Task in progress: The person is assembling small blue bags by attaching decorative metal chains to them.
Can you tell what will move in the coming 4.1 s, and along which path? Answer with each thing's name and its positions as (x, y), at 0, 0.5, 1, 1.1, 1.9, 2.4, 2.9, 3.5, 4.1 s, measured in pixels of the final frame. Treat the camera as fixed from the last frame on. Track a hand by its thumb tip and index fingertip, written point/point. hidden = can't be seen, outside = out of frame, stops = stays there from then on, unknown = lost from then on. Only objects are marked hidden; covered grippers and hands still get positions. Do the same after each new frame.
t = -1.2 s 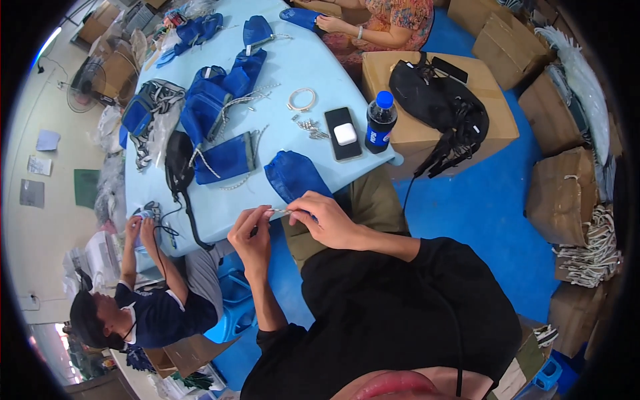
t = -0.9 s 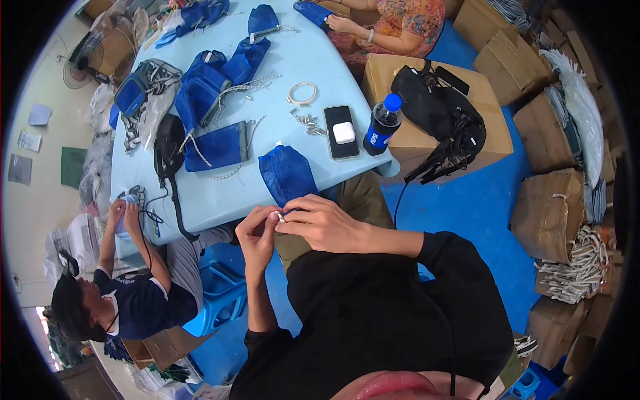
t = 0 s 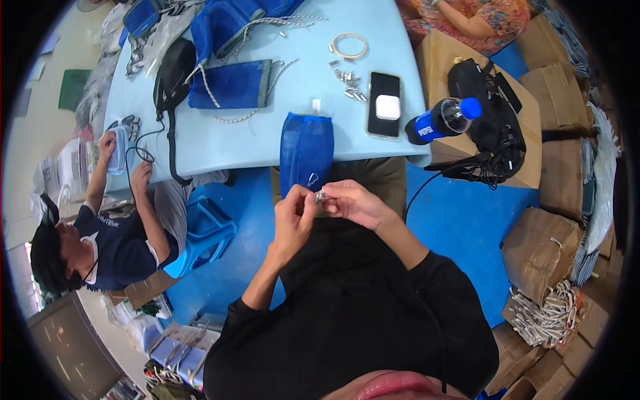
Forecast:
blue mesh drawstring bag: (306, 152) (308, 156) (309, 158) (309, 158) (309, 159) (312, 154) (312, 158) (310, 154) (299, 174)
small silver cord stopper: (321, 197) (326, 197) (328, 198) (332, 197) (331, 199) (338, 190) (338, 192) (341, 193) (333, 171)
left hand: (313, 194)/(311, 202) (321, 194)/(319, 188) (322, 199)/(327, 188) (325, 197)/(328, 188) (325, 197)/(328, 188) (333, 192)/(331, 174) (334, 194)/(336, 187) (337, 195)/(340, 186) (330, 187)/(343, 199)
right hand: (326, 189)/(321, 197) (334, 189)/(326, 194) (337, 193)/(328, 195) (338, 192)/(329, 195) (337, 197)/(331, 196) (341, 191)/(337, 191) (345, 190)/(334, 191) (342, 192)/(335, 192) (344, 163)/(341, 161)

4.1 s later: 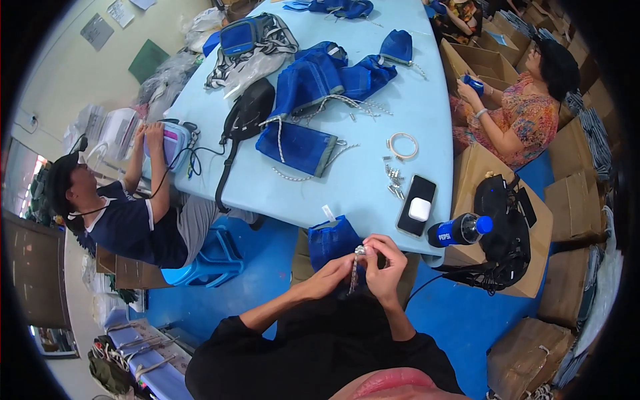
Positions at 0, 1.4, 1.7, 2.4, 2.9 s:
blue mesh drawstring bag: (333, 243) outside outside (374, 24) (374, 24)
Pepsi bottle with blue cap: (458, 231) (458, 231) (458, 231) (458, 228) (436, 306)
left hand: (354, 262)/(360, 275) outside (372, 38)/(355, 10) (459, 247)/(459, 207) (424, 325)/(436, 312)
right hand: (372, 246)/(370, 243) (402, 274)/(398, 275) (413, 281)/(408, 281) (473, 206)/(484, 221) (452, 298)/(467, 299)

